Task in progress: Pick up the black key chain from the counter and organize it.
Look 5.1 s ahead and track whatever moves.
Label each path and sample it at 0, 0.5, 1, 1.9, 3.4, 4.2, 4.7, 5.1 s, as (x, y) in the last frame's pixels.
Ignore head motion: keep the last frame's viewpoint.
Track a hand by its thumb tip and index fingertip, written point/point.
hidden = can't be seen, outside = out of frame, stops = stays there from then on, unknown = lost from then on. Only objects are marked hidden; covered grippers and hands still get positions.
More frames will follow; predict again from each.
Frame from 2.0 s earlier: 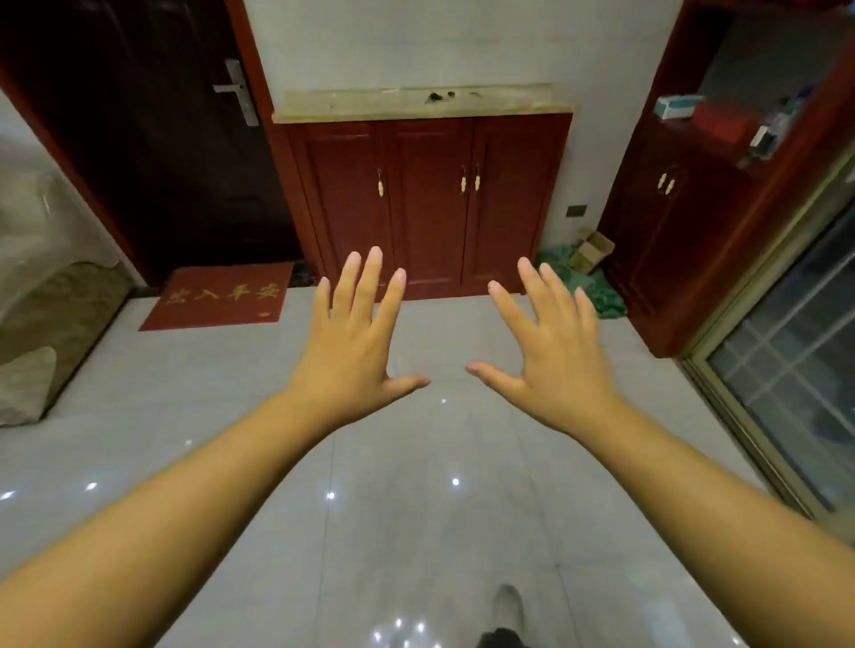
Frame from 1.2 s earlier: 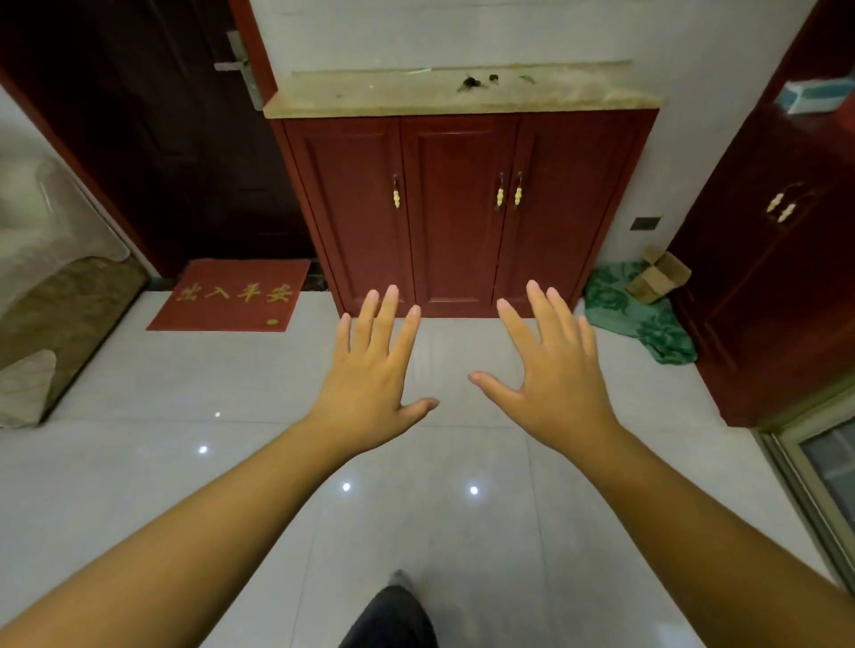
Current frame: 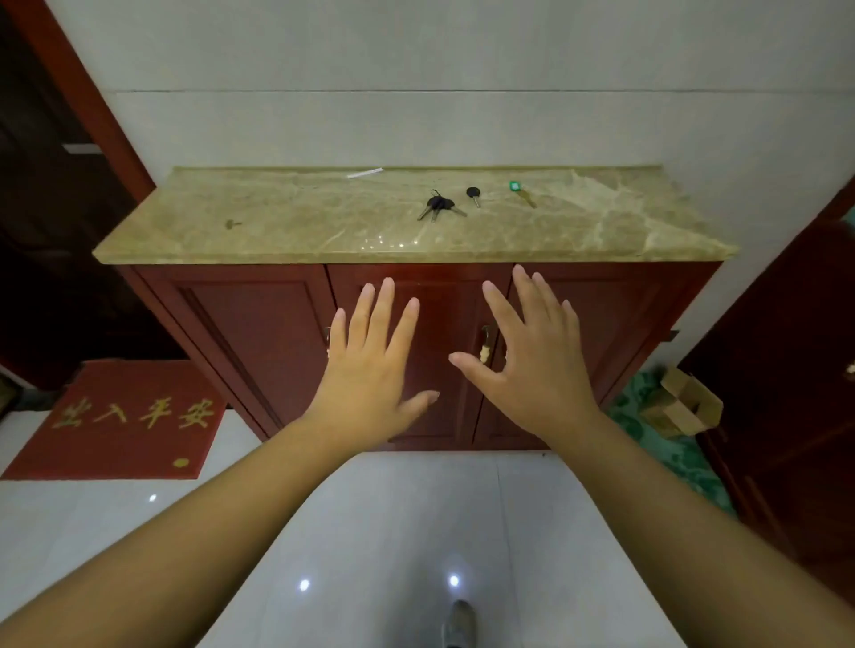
bunch of black-headed keys on a ring: (440, 204) (440, 204) (440, 204) (440, 205) (439, 186) (437, 171) (435, 174) (438, 183)
single black-headed key: (473, 194) (473, 194) (470, 193) (465, 191) (457, 173) (449, 155) (442, 164) (443, 169)
left hand: (434, 394)/(406, 300) (444, 292)/(424, 221) (433, 209)/(413, 161) (432, 192)/(436, 193) (433, 171)/(434, 170) (431, 159)/(430, 160) (429, 162)/(431, 171) (427, 167)/(427, 184)
right hand: (454, 352)/(489, 285) (463, 247)/(485, 202) (441, 184)/(459, 155) (461, 191)/(465, 191) (444, 175)/(446, 178) (449, 166)/(443, 151) (446, 166)/(435, 157) (443, 168)/(434, 164)

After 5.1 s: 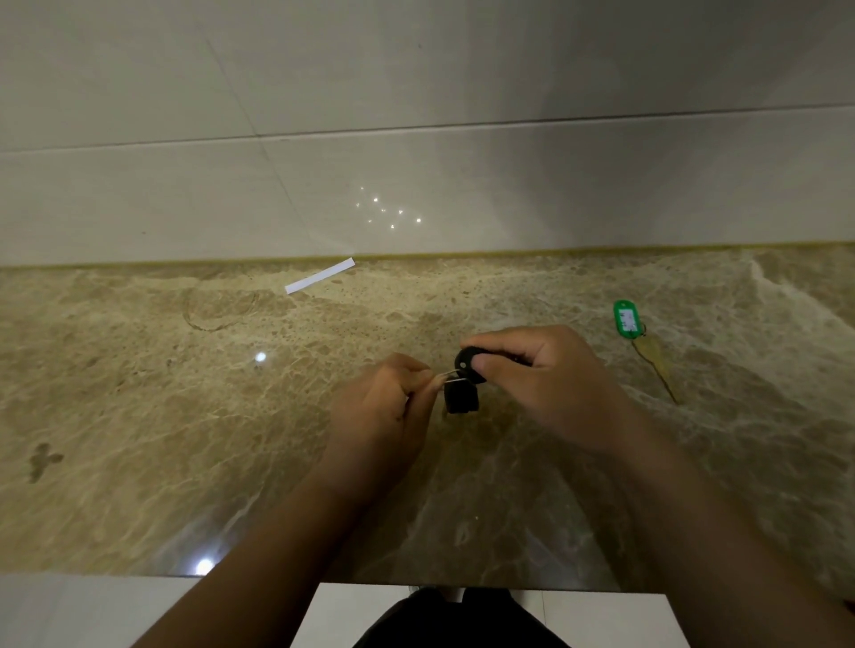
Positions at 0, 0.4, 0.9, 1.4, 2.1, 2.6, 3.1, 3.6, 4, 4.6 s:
bunch of black-headed keys on a ring: (461, 395) (466, 402) (455, 412) (437, 412) (435, 389) (451, 409) (470, 432) (452, 421) (460, 439) (442, 403)
single black-headed key: (473, 362) (475, 371) (472, 383) (475, 407) (472, 410) (477, 389) (469, 391) (475, 390) (459, 402) (458, 393)
left hand: (434, 370)/(435, 387) (438, 372)/(433, 399) (435, 384)/(421, 419) (418, 384)/(419, 412) (416, 386)/(415, 401) (427, 394)/(418, 406) (445, 389)/(424, 407) (426, 392)/(407, 409) (434, 398)/(418, 406) (421, 392)/(424, 414)
right hand: (475, 351)/(452, 340) (472, 360)/(450, 356) (467, 372)/(446, 366) (462, 382)/(427, 381) (466, 395)/(458, 400) (473, 375)/(465, 380) (457, 386)/(441, 390) (468, 376)/(456, 378) (452, 398)/(441, 403) (442, 419)/(433, 389)

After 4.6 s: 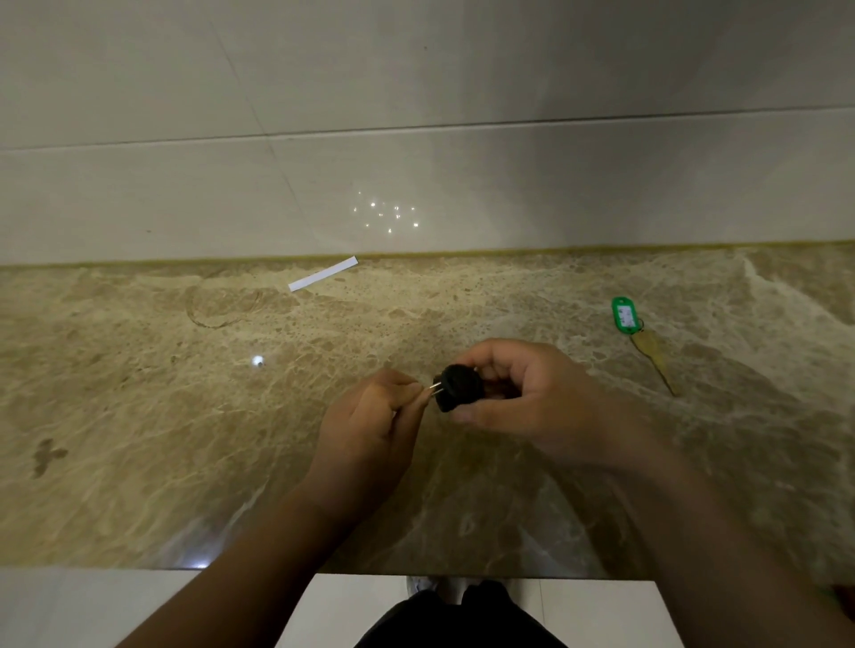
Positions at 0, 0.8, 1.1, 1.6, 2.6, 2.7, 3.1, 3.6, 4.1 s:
bunch of black-headed keys on a ring: (448, 394) (455, 377) (456, 384) (463, 387) (453, 391) (451, 394) (452, 395) (464, 417) (456, 395)
single black-headed key: (464, 383) (471, 388) (474, 391) (473, 399) (476, 366) (474, 369) (476, 372) (469, 383) (484, 378)
left hand: (427, 383)/(429, 406) (445, 386)/(455, 404) (456, 402)/(446, 429) (458, 412)/(437, 431) (437, 395)/(421, 408) (434, 399)/(421, 407) (434, 401)/(428, 402) (445, 408)/(435, 405) (436, 406)/(432, 403)
right hand: (448, 409)/(439, 380) (479, 368)/(467, 369) (484, 378)/(464, 377) (483, 379)/(470, 378) (471, 353)/(462, 357) (469, 355)/(461, 360) (471, 361)/(457, 371) (462, 378)/(447, 386) (480, 362)/(465, 365)

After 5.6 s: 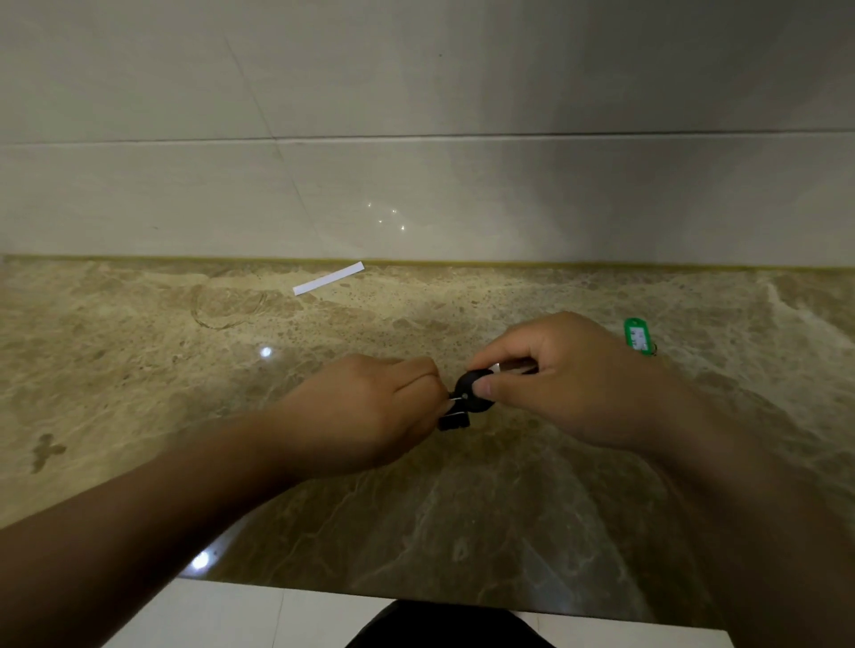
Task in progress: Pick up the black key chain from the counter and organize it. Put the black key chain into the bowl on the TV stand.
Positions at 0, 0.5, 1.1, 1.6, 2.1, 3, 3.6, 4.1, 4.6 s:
bunch of black-headed keys on a ring: (454, 415) (456, 398) (426, 400) (431, 381) (435, 368) (414, 357) (362, 453) outside outside
single black-headed key: (476, 389) (476, 368) (459, 365) (476, 349) hidden hidden hidden hidden hidden
left hand: (442, 399)/(424, 401) (447, 386)/(448, 377) (463, 382)/(443, 324) (439, 352)/(450, 370) (439, 337)/(448, 351) (270, 306)/(371, 317) (110, 452)/(257, 397) outside unknown
right hand: (472, 376)/(456, 381) (474, 360)/(463, 351) (467, 363)/(453, 355) (488, 342)/(471, 352) (454, 351)/(438, 334) (504, 299)/(411, 291) (371, 380)/(326, 414) (166, 565)/outside outside

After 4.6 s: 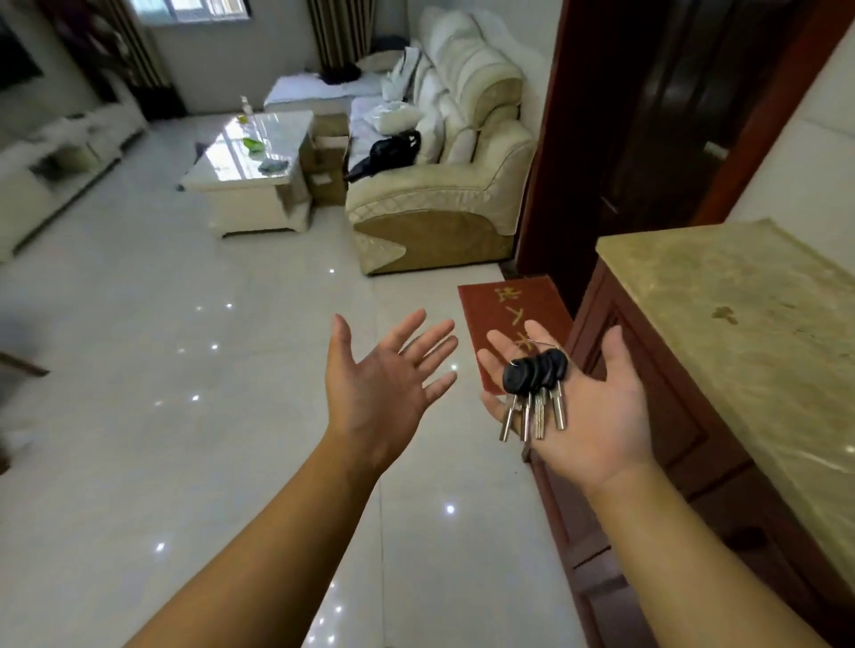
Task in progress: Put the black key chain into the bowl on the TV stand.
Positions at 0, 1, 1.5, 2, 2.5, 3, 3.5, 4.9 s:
bunch of black-headed keys on a ring: (534, 382) (160, 227) (86, 180) (31, 141) (46, 103) (31, 84) (33, 75) (30, 50)
left hand: (346, 315)/(430, 314) (98, 245)/(32, 218) (36, 193)/outside outside (12, 113)/outside (11, 98)/outside (14, 87)/outside (19, 65)/outside
right hand: (601, 325)/(521, 324) (164, 178)/(143, 205) (90, 137)/(69, 159) (28, 104)/(21, 126) (46, 75)/(35, 90) (33, 60)/(21, 72) (34, 53)/(26, 66) (31, 39)/(24, 45)

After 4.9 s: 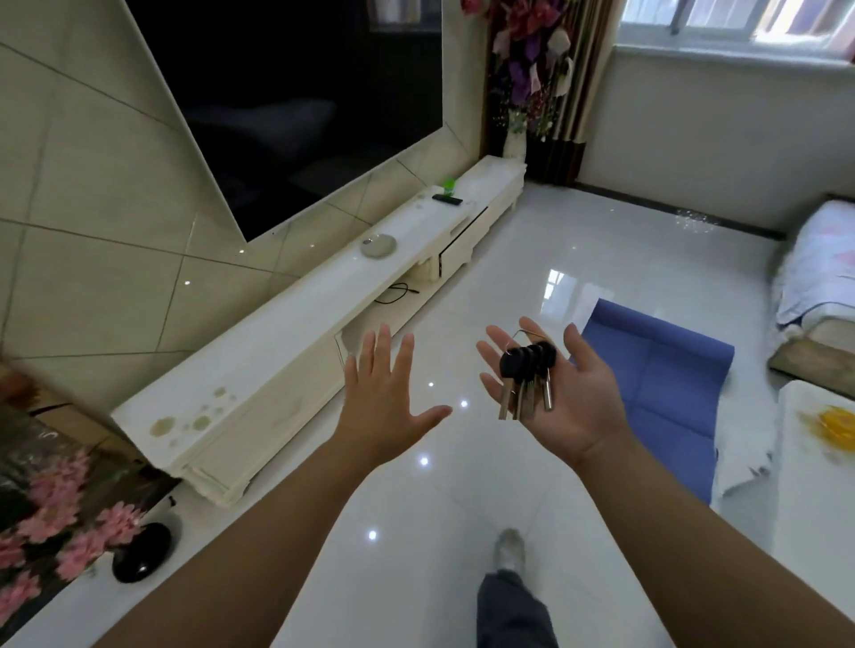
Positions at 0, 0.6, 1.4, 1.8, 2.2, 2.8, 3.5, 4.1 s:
bunch of black-headed keys on a ring: (528, 369) (495, 193) (422, 132) (406, 143) (396, 178) (382, 236) (376, 246) (377, 246)
left hand: (450, 404)/(407, 331) (457, 233)/(426, 198) (395, 161)/(388, 160) (390, 158)/(371, 157) (393, 190)/(371, 187) (391, 238)/(368, 237) (389, 246)/(369, 244) (387, 247)/(366, 245)
right hand: (561, 330)/(513, 326) (508, 173)/(482, 179) (425, 116)/(412, 131) (403, 136)/(395, 140) (391, 172)/(387, 175) (375, 230)/(373, 236) (370, 242)/(368, 244) (379, 238)/(374, 239)

